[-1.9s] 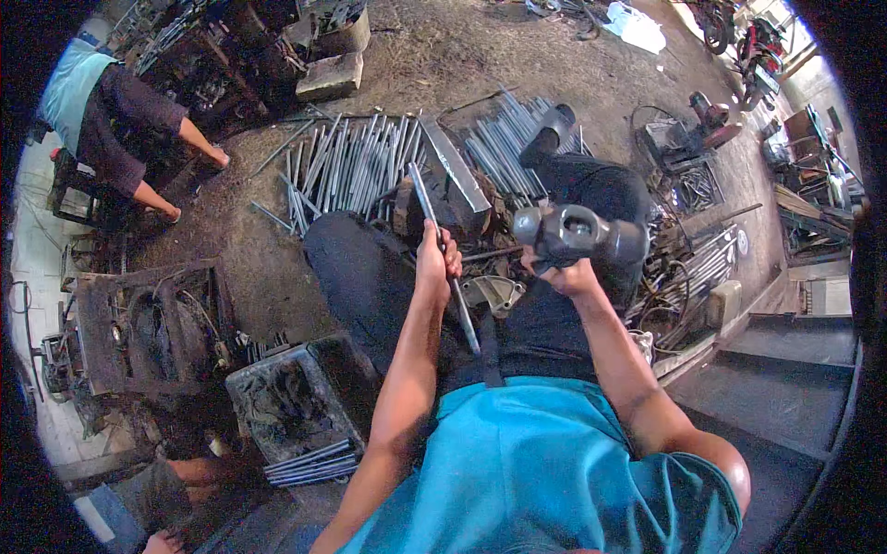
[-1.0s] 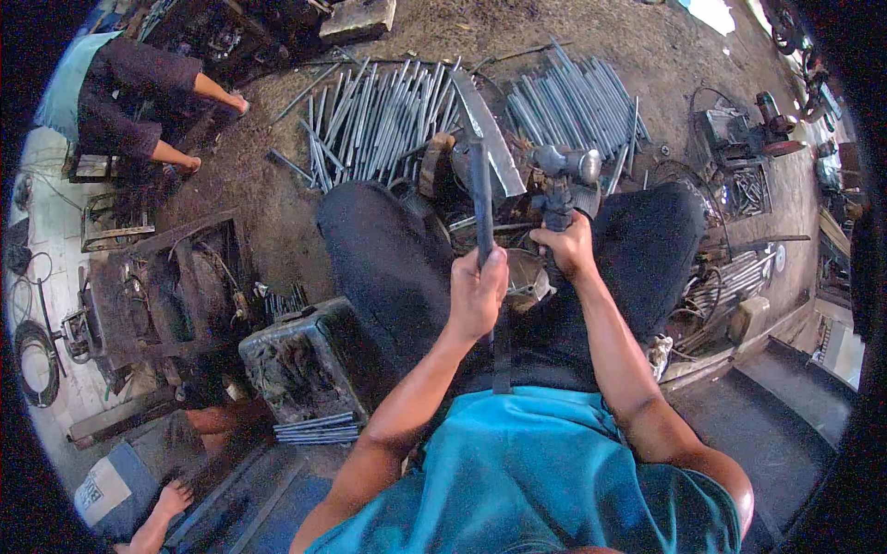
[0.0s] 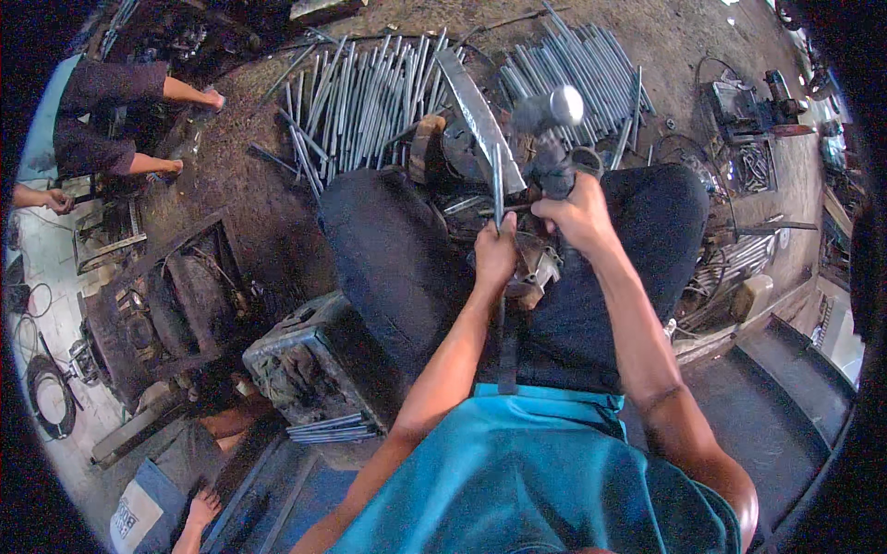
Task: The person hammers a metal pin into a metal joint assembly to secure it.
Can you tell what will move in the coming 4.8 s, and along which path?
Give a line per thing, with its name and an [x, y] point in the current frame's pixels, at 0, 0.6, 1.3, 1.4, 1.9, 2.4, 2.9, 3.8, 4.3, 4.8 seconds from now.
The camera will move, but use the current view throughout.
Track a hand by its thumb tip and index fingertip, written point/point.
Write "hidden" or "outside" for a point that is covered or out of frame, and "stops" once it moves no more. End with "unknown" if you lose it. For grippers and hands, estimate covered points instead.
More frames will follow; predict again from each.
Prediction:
ball-peen hammer with black wrapped handle: [550, 145] [543, 145] [636, 58] [543, 136] [541, 120] [560, 78] [532, 127] [574, 158] [660, 56] [534, 148]
left hand: [513, 211]/[509, 225] [510, 209]/[508, 232] [503, 202]/[508, 238] [503, 200]/[507, 237] [497, 205]/[484, 205] [493, 206]/[495, 215] [491, 202]/[501, 216] [493, 202]/[512, 226] stops
right hand: [539, 203]/[545, 196] [540, 195]/[543, 194] [548, 98]/[560, 92] [537, 178]/[546, 169] [540, 175]/[549, 171] [532, 134]/[540, 123] [544, 186]/[550, 179] [561, 193]/[563, 198] outside [539, 213]/[541, 206]

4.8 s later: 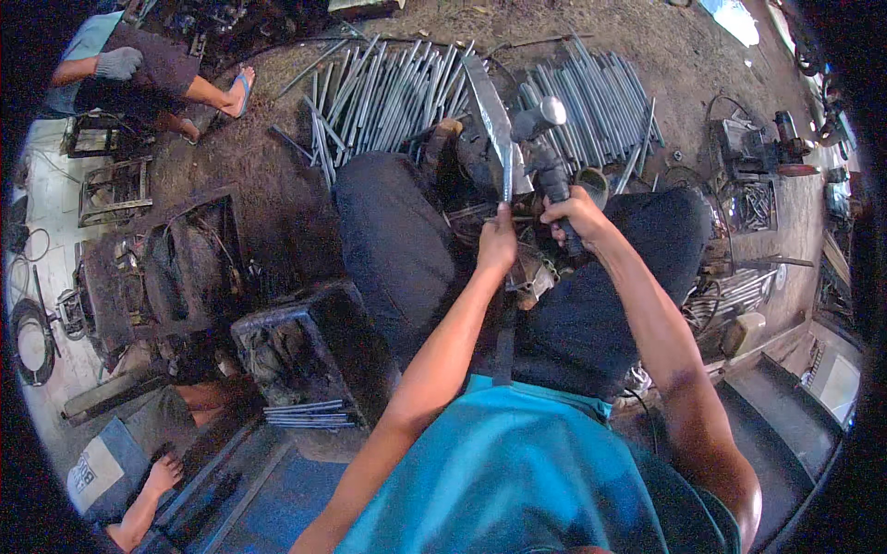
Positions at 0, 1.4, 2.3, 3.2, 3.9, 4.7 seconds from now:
ball-peen hammer with black wrapped handle: [546, 155] [662, 49] [577, 104] [589, 150] [540, 163] [567, 134]
right hand: [545, 216]/[547, 210] [647, 101]/[640, 91] [579, 173]/[582, 164] [577, 196]/[580, 200] [539, 220]/[541, 216] [558, 177]/[568, 157]

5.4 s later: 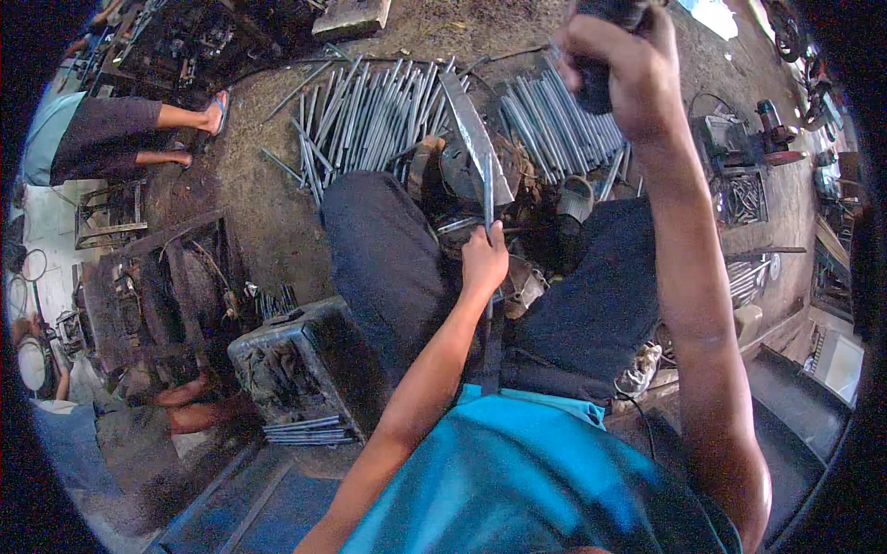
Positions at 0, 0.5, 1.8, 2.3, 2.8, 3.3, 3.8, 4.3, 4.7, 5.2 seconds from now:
straight steel rod: [489, 219] [492, 217] [493, 213] [493, 212] [491, 221] [492, 218] [486, 218] [489, 219] [476, 212] [464, 206]
ball-peen hammer with black wrapped handle: [604, 35] [530, 170] [541, 120] [528, 164] [568, 112] [521, 171] [540, 131] [517, 177] [522, 166] [563, 184]
right hand: [564, 8]/[582, 2] [538, 219]/[545, 222] [541, 198]/[545, 189] [529, 216]/[536, 205] [550, 186]/[558, 176] [527, 217]/[534, 205] [541, 205]/[549, 192] [526, 223]/[533, 205] [527, 227]/[535, 211] [522, 202]/[530, 190]

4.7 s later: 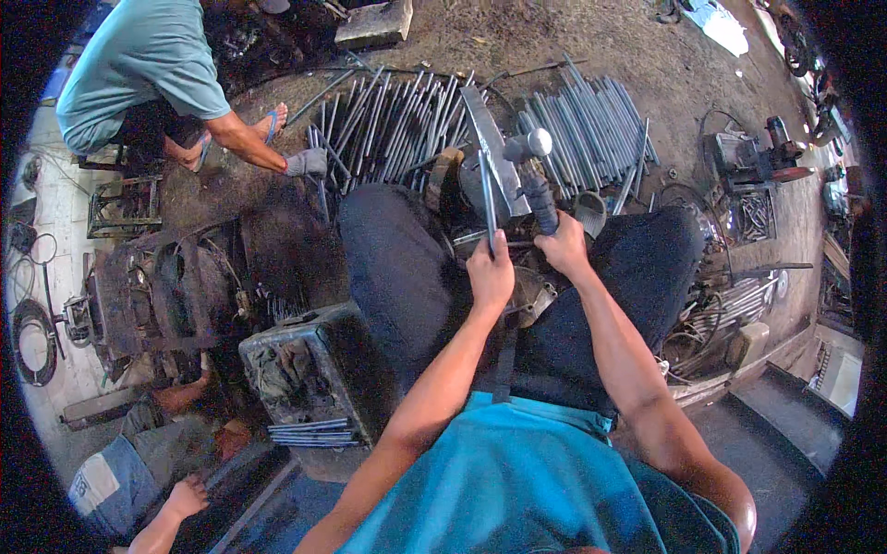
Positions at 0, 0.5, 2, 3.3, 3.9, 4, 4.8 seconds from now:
straight steel rod: [491, 224] [481, 217] [417, 211] [457, 237] [465, 224] [459, 222] [427, 178]
ball-peen hammer with black wrapped handle: [535, 180] [575, 198] [547, 188] [529, 177] hidden hidden hidden
left hand: [500, 231]/[499, 245] [501, 240]/[497, 251] [381, 168]/[400, 181] [437, 194]/[453, 210] [450, 184]/[466, 200] [443, 187]/[458, 201] [366, 160]/[393, 164]
right hand: [539, 240]/[547, 224] [535, 215]/[543, 203] [558, 224]/[564, 227] [540, 195]/[542, 185] [547, 144]/[552, 138] [540, 136]/[542, 127] [572, 84]/[520, 82]

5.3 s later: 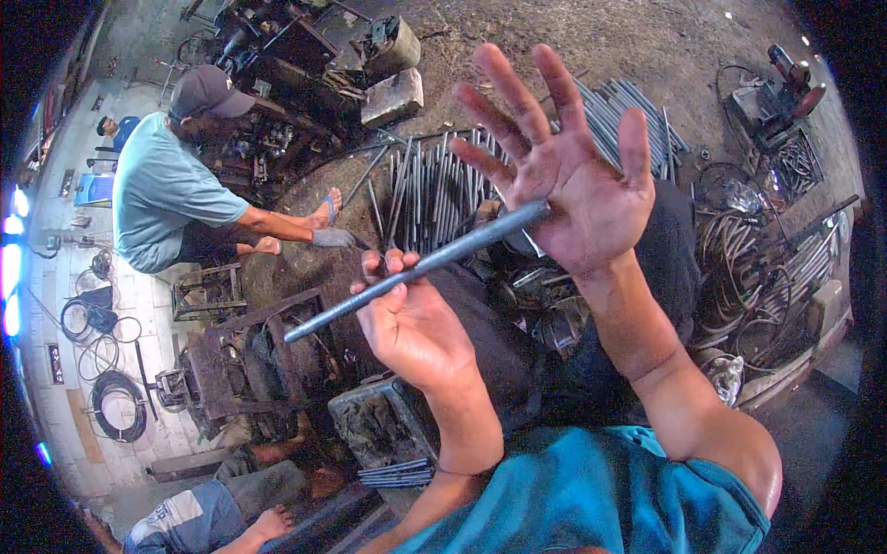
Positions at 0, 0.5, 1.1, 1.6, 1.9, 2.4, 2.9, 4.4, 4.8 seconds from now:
straight steel rod: [420, 269] [468, 273] [435, 297] [441, 298] [495, 296] [524, 282] [536, 289] hidden hidden
left hand: [397, 286]/[367, 282] [433, 286]/[434, 263] [404, 312]/[387, 301] [459, 352]/[452, 295] [493, 364]/[491, 321] [515, 354]/[500, 326] [531, 344]/[512, 331] [424, 206]/[424, 200] [450, 183]/[452, 182]
right hand: [645, 107]/[541, 44] [698, 142]/[568, 43] unknown

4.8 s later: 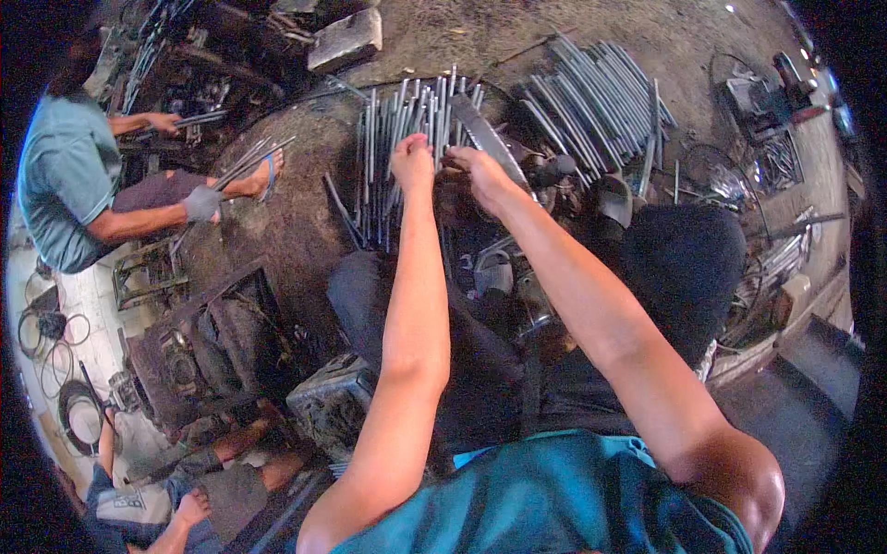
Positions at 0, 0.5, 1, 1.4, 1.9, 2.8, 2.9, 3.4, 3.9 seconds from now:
ball-peen hammer with black wrapped handle: [554, 170] [554, 170] [554, 170] [561, 169] [538, 182] [531, 139] [515, 148] [499, 169] [502, 165]
ball-peen hammer with steel handle: [647, 166] [647, 166] [647, 166] [651, 164] [647, 171] [643, 193] [642, 192] [645, 220] [745, 248]
left hand: [421, 137]/[422, 135] [526, 129]/[527, 122] [574, 135]/[566, 127] [571, 193]/[546, 169] [532, 207]/[523, 197] [561, 167]/[547, 144] [541, 161]/[531, 147] [531, 174]/[512, 145] [534, 164]/[529, 163]
right hand: [452, 148]/[441, 155] [641, 102]/[617, 103] [653, 190]/[646, 194] [641, 180]/[644, 186] [645, 183]/[629, 184] [637, 201]/[635, 205] [633, 201]/[636, 207] [642, 223]/[637, 228] [720, 265]/[728, 257]

